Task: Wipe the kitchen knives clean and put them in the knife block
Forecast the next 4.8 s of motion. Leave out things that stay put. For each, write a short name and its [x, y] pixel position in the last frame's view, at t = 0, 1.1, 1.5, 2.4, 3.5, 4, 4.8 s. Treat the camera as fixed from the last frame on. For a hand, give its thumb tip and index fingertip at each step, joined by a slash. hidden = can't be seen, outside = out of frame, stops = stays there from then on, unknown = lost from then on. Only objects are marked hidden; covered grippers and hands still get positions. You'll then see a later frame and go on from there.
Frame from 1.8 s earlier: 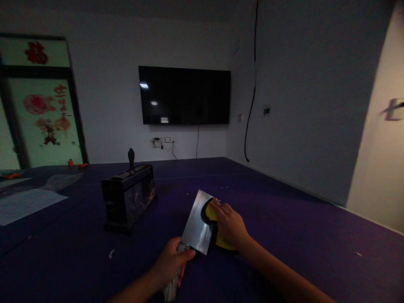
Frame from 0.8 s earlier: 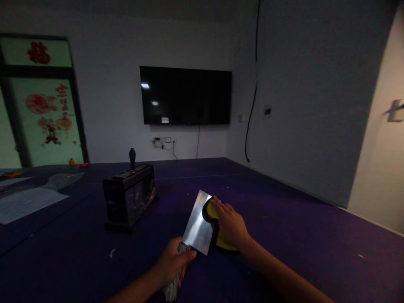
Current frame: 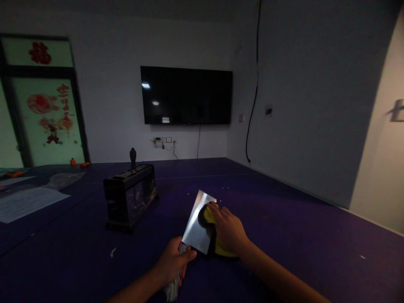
steel cleaver with pale handle: [194, 233] [190, 232] [194, 234] [187, 230] [187, 231] [186, 229] [194, 235]
yellow cloth with black trim: [216, 230] [211, 235] [215, 229] [207, 235] [206, 237] [206, 239] [213, 233]
left hand: [198, 250]/[190, 251] [196, 247]/[192, 248] [197, 251]/[191, 250] [193, 242]/[188, 243] [197, 250]/[190, 245] [195, 251]/[190, 246] [196, 257]/[189, 251]
right hand: [220, 224]/[207, 206] [216, 236]/[202, 223] [219, 227]/[206, 210] [210, 249]/[195, 234] [207, 246]/[193, 234] [204, 253]/[190, 243] [214, 229]/[199, 217]

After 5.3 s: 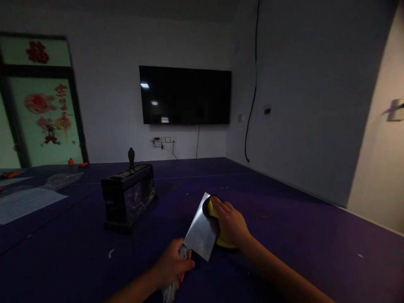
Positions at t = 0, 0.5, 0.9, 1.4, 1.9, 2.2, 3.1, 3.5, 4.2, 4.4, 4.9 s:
steel cleaver with pale handle: [196, 237] [192, 234] [193, 235] [195, 236] [196, 236] [193, 235] [198, 201] [203, 199] [185, 231] stops
yellow cloth with black trim: [219, 223] [211, 232] [218, 226] [215, 217] [216, 219] [217, 218] [208, 231] [210, 227] [211, 224] [210, 226] [211, 231]
left hand: [197, 263]/[189, 256] [196, 255]/[189, 251] [195, 257]/[189, 253] [196, 259]/[190, 253] [195, 261]/[189, 254] [196, 259]/[189, 253] [189, 260]/[190, 249] [194, 258]/[191, 249] [193, 252]/[187, 250] [189, 247]/[186, 246] [192, 256]/[190, 245]
right hand: [225, 218]/[211, 204] [212, 232]/[198, 221] [222, 223]/[211, 208] [215, 228]/[199, 213] [213, 220]/[206, 202] [210, 232]/[199, 213] [201, 257]/[183, 243] [209, 249]/[187, 234] [211, 244]/[190, 230] [209, 248]/[189, 235] [204, 260]/[185, 239]

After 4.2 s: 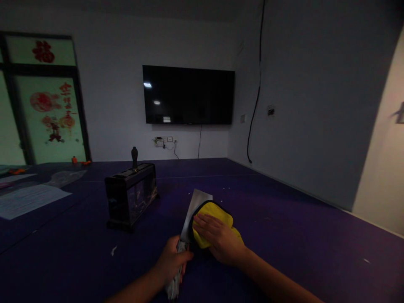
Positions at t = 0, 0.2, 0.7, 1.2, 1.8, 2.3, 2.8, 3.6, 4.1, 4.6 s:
steel cleaver with pale handle: [187, 231] [185, 230] [187, 232] [196, 240] [200, 238] [199, 236] [200, 239] [201, 238] [198, 237] [192, 231]
left hand: [196, 252]/[189, 249] [192, 247]/[188, 245] [194, 256]/[193, 245] [201, 263]/[193, 256] [200, 264]/[194, 258] [199, 262]/[193, 256] [200, 265]/[195, 258] [200, 265]/[195, 259] [201, 261]/[193, 255] [194, 250]/[189, 248]
right hand: [213, 244]/[193, 230] [212, 248]/[192, 235] [206, 260]/[188, 238] [205, 240]/[195, 219] [211, 220]/[206, 203] [216, 228]/[205, 207] [215, 232]/[201, 211] [215, 221]/[208, 202] [216, 222]/[208, 203] [215, 225]/[206, 206]

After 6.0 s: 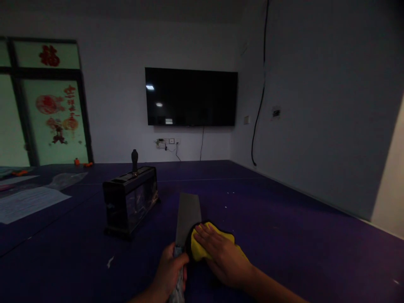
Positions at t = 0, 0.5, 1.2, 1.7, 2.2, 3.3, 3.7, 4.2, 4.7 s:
steel cleaver with pale handle: [184, 234] [185, 237] [200, 220] [187, 243] [198, 217] [194, 247] [197, 250] [196, 256] [198, 251]
yellow cloth with black trim: [213, 242] [212, 243] [214, 254] [209, 242] [209, 245] [214, 239] [217, 244] [216, 240] [220, 241]
left hand: [188, 254]/[188, 251] [190, 256]/[189, 256] [196, 272]/[196, 260] [195, 271]/[195, 265] [197, 274]/[197, 264] [197, 274]/[194, 268] [200, 279]/[195, 269] [201, 284]/[198, 272] [201, 283]/[197, 272]
right hand: [210, 261]/[193, 238] [210, 261]/[195, 238] [209, 283]/[187, 255] [208, 256]/[197, 233] [208, 261]/[194, 237] [206, 246]/[203, 223] [208, 241]/[207, 220] [206, 257]/[197, 231] [209, 241]/[204, 219]

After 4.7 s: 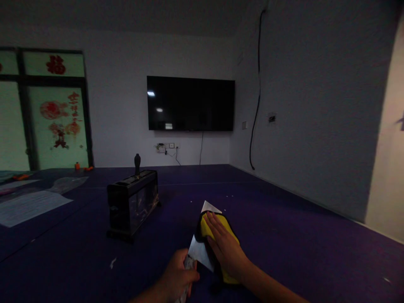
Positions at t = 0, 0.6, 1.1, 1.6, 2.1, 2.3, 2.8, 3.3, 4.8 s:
left hand: [201, 277]/[198, 267] [200, 275]/[195, 266] [201, 277]/[197, 267] [202, 278]/[198, 267] [200, 279]/[197, 267] [202, 282]/[199, 267] [202, 281]/[198, 269] [202, 281]/[199, 270] [198, 267]/[193, 264]
right hand: [209, 238]/[204, 218] [215, 228]/[215, 212] [208, 249]/[198, 228] [213, 230]/[210, 214] [214, 229]/[213, 213] [210, 240]/[202, 220] [211, 233]/[207, 215] [214, 229]/[212, 211] [209, 234]/[207, 214]

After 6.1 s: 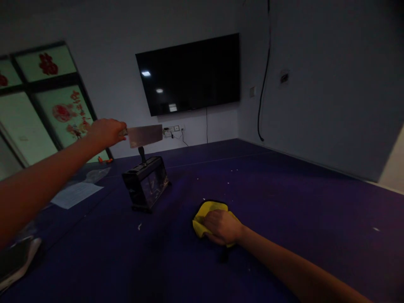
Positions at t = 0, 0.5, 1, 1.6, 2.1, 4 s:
steel cleaver with pale handle: [137, 136] [131, 143] [132, 146] [142, 140] [152, 138] [160, 152]
left hand: [126, 138]/[123, 133] [121, 136]/[121, 134] [125, 142]/[124, 140] [140, 133]/[142, 134] [150, 127]/[152, 129] unknown
right hand: [204, 235]/[204, 230] [205, 236]/[204, 229] [206, 235]/[203, 226] [206, 232]/[205, 224] [208, 226]/[205, 218] [209, 225]/[210, 221]

